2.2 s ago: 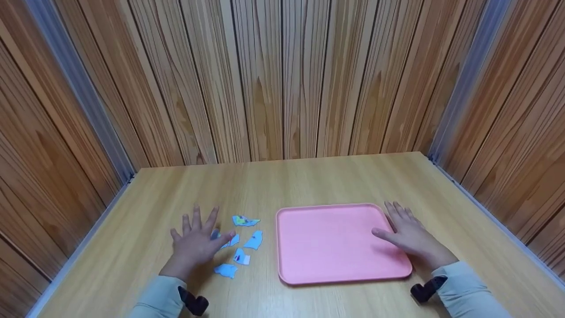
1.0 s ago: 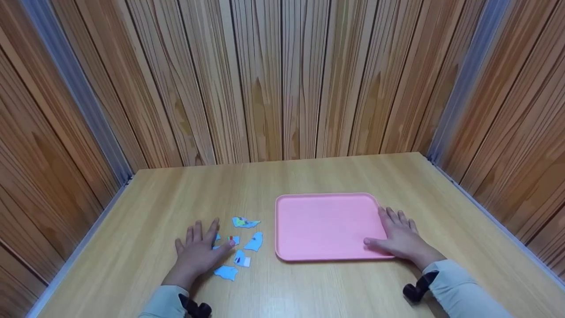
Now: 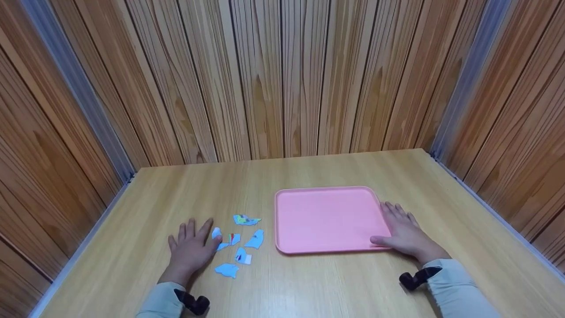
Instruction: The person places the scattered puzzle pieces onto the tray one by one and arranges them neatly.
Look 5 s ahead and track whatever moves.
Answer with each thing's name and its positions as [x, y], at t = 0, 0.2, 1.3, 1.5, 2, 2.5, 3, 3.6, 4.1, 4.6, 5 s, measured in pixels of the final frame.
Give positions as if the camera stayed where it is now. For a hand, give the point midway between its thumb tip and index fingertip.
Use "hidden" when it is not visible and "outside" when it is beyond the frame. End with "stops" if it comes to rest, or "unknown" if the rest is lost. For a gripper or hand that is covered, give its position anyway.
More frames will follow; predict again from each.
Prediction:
small light blue puzzle piece: [216, 233] [216, 233] [218, 232] [219, 231] [226, 226] [238, 220] [254, 214] [273, 207] [281, 205] stops
left hand: [220, 229] [220, 231] [225, 231] [226, 230] [232, 225] [244, 220] [260, 214] [280, 205] [287, 204] stops

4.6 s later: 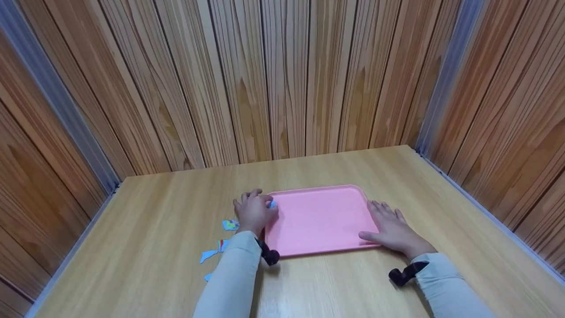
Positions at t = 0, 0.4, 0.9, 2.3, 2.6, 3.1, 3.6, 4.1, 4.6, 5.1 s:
left hand: [279, 204] [278, 205] [279, 201] [249, 216] [248, 220] [246, 222] [244, 225] [239, 225] [240, 224] [243, 221]

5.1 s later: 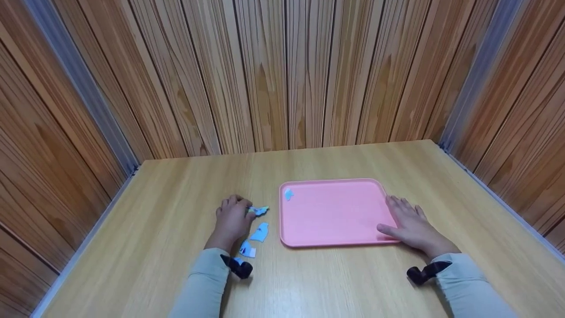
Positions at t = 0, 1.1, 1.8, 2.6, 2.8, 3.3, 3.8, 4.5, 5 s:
blue puzzle piece with green-yellow pattern: [257, 210] [296, 210] [307, 214] [307, 214] [306, 214] [307, 210] hidden hidden [309, 203]
left hand: [258, 209] [296, 209] [308, 213] [313, 220] [316, 224] [321, 222] unknown

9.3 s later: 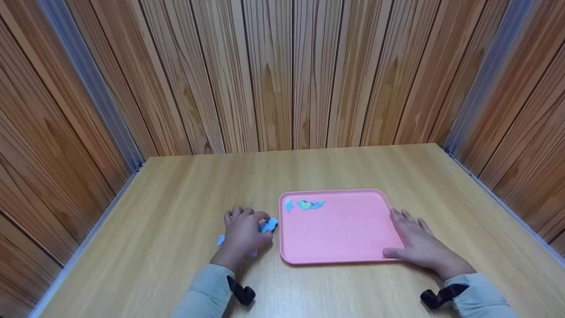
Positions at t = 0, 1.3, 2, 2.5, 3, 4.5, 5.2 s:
blue puzzle piece with dark dot: [268, 226] [302, 221] [322, 220] [334, 221] [343, 220] [342, 219] [343, 210]
left hand: [274, 227] [308, 223] [327, 223] [339, 224] [346, 223] [359, 237] [357, 225]

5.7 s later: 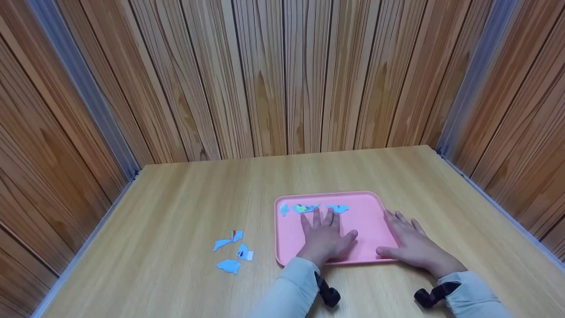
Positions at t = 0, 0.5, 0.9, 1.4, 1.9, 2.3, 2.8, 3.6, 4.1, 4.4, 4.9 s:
blue puzzle piece with red stripe: [237, 235] [237, 235] [237, 235] [237, 235] [237, 235] [237, 235] [237, 235] [237, 235] [238, 234] [239, 230] [263, 222]

